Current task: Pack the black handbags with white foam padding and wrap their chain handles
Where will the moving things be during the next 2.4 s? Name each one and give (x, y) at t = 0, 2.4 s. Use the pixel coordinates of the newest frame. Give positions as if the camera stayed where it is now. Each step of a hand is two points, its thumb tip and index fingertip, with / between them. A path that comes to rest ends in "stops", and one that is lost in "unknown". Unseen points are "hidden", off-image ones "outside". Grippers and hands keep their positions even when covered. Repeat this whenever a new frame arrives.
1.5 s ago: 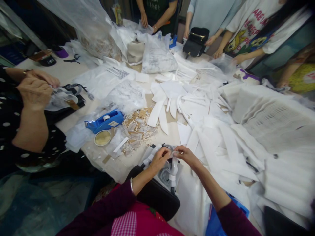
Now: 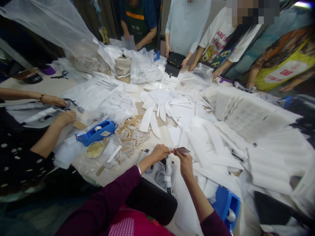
left hand: (170, 154)/(171, 155) (139, 180)/(136, 173)
right hand: (177, 151)/(175, 150) (168, 198)/(177, 182)

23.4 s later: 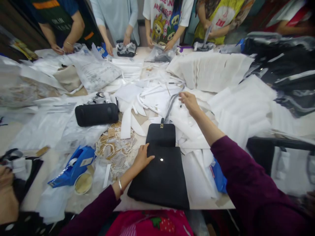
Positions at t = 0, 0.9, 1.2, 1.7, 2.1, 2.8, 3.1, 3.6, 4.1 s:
black flap handbag with gold clasp: (160, 170) (154, 176) (155, 173) (156, 175) (156, 172) (159, 174) (158, 174) (158, 169) (163, 173)
left hand: (153, 158)/(149, 145) (148, 154)/(146, 146) (150, 153)/(148, 149) (149, 151)/(146, 147) (145, 151)/(145, 149) (157, 167)/(160, 161) (157, 168)/(162, 160) (157, 168)/(162, 159) (159, 171)/(165, 163)
right hand: (180, 98)/(177, 100) (168, 145)/(172, 135) (168, 137)/(169, 134) (174, 155)/(170, 152) (172, 147)/(172, 146) (173, 150)/(172, 151) (169, 155)/(167, 150) unknown

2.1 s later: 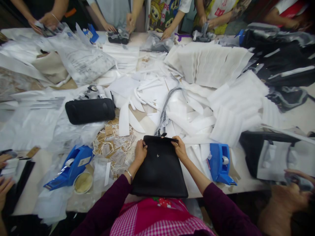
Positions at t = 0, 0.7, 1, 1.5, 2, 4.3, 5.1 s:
black flap handbag with gold clasp: (159, 167) (161, 169) (161, 169) (159, 164) (165, 167) (156, 173) (156, 173)
thin translucent white sheet: hidden hidden hidden hidden hidden (152, 153) (157, 163)
left hand: (145, 147)/(145, 145) (158, 162)/(161, 156) (157, 162)/(163, 155) (158, 162)/(163, 154) (159, 165)/(166, 157) (138, 147)/(151, 147) (143, 152)/(144, 151)
right hand: (173, 142)/(173, 142) (173, 144)/(172, 146) (170, 150)/(167, 145) unknown

